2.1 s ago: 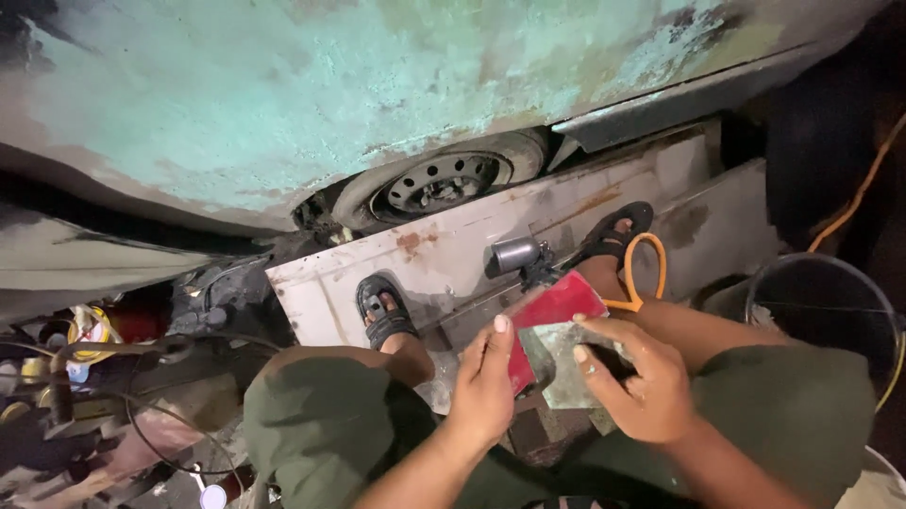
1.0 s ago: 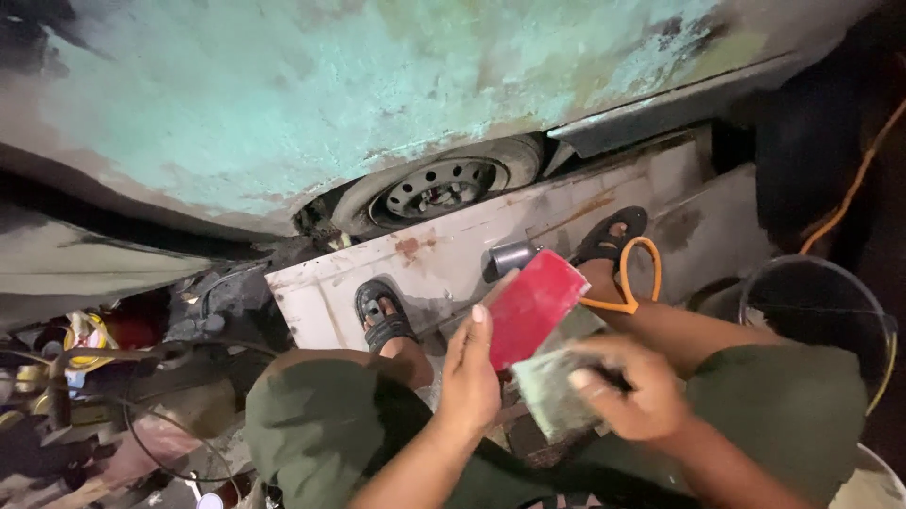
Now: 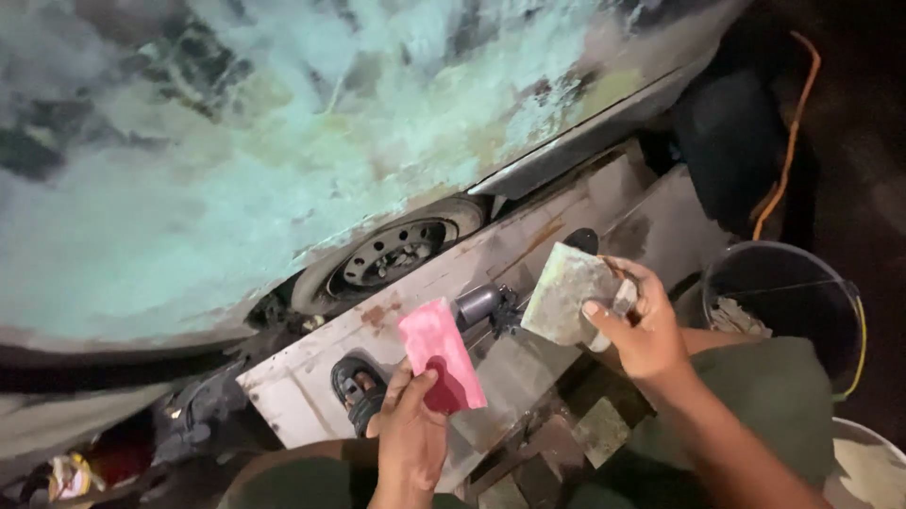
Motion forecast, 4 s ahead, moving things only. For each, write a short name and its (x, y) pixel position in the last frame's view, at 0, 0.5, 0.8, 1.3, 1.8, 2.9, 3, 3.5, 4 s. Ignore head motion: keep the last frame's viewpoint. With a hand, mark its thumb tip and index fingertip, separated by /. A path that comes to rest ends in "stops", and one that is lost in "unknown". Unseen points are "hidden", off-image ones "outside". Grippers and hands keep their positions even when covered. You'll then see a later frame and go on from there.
red plastic spreader: (442, 356) (427, 326) (423, 326) (431, 335) (426, 327) (486, 376) (487, 373) (469, 369) (453, 372)
metal putty scraper: (575, 297) (568, 178) (570, 138) (595, 162) (615, 166) (545, 340) (545, 338) (579, 342) (571, 370)
left hand: (431, 371)/(412, 363) (418, 326)/(414, 316) (413, 324)/(410, 314) (421, 331)/(415, 322) (403, 327)/(416, 328) (494, 404)/(495, 393) (493, 404)/(490, 388) (439, 403)/(467, 360) (428, 405)/(462, 363)
right hand: (590, 307)/(608, 267) (574, 183)/(581, 180) (571, 128)/(574, 128) (602, 157)/(616, 153) (626, 171)/(630, 169) (556, 335)/(566, 324) (557, 333)/(572, 316) (600, 327)/(605, 294) (584, 353)/(588, 321)

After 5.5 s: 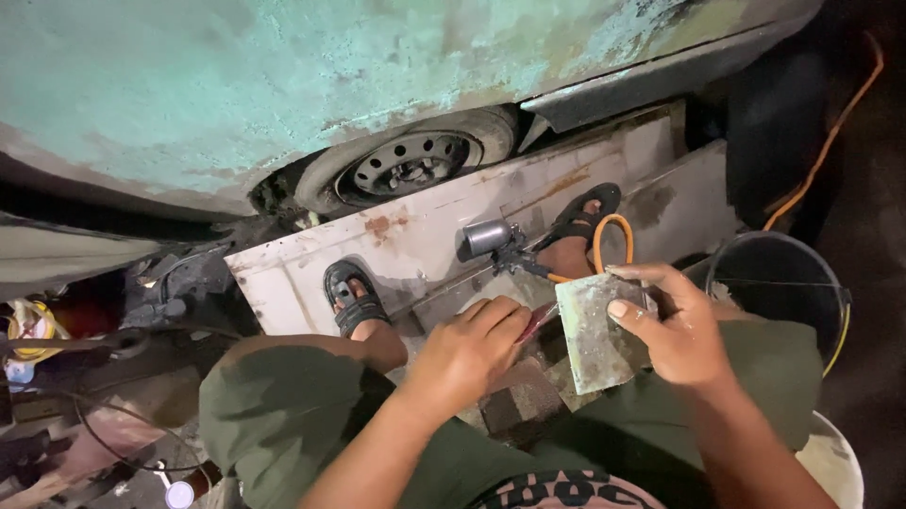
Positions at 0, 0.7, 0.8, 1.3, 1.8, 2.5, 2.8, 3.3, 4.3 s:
red plastic spreader: (535, 324) (537, 322) (537, 320) (521, 316) (496, 288) (484, 280) (486, 280) (493, 276) (496, 277)
metal putty scraper: (604, 331) (613, 325) (609, 321) (609, 338) (622, 337) (605, 336) (598, 342) (607, 345) (574, 357)
left hand: (520, 332)/(524, 321) (518, 331)/(528, 315) (520, 331)/(529, 315) (506, 318)/(526, 300) (477, 305)/(534, 289) (488, 305)/(519, 276) (495, 308)/(517, 274) stops
right hand: (609, 315)/(617, 279) (618, 306)/(628, 271) (617, 303)/(626, 267) (615, 314)/(619, 279) (636, 313)/(636, 283) (617, 317)/(615, 289) (604, 325)/(605, 297) (615, 331)/(619, 301) (589, 344)/(595, 313)

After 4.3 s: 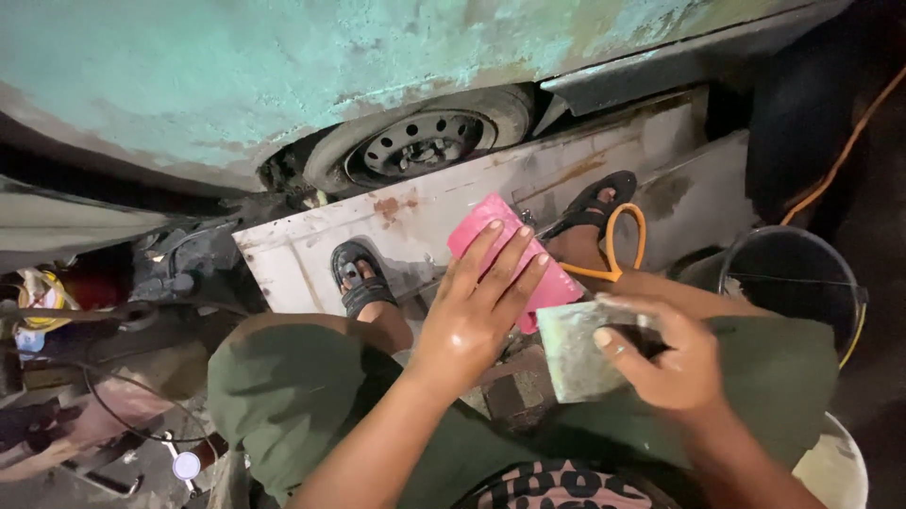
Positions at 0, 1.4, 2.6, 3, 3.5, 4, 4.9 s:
red plastic spreader: (512, 263) (512, 330) (514, 311) (520, 326) (516, 317) (542, 296) (539, 276)
metal putty scraper: (587, 348) (576, 320) (596, 345) (579, 303) (603, 299) (601, 297) (635, 295)
left hand: (510, 290)/(541, 259) (496, 282)/(512, 262) (507, 282)/(510, 277) (516, 282)/(527, 272) (495, 287)/(503, 269) (534, 323)/(535, 283) (539, 304)/(561, 302)
right hand: (603, 335)/(610, 303) (593, 354)/(577, 336) (637, 348)/(618, 315) (600, 367)/(585, 341) (639, 343)/(614, 323) (628, 303)/(621, 283) (660, 278)/(664, 225)

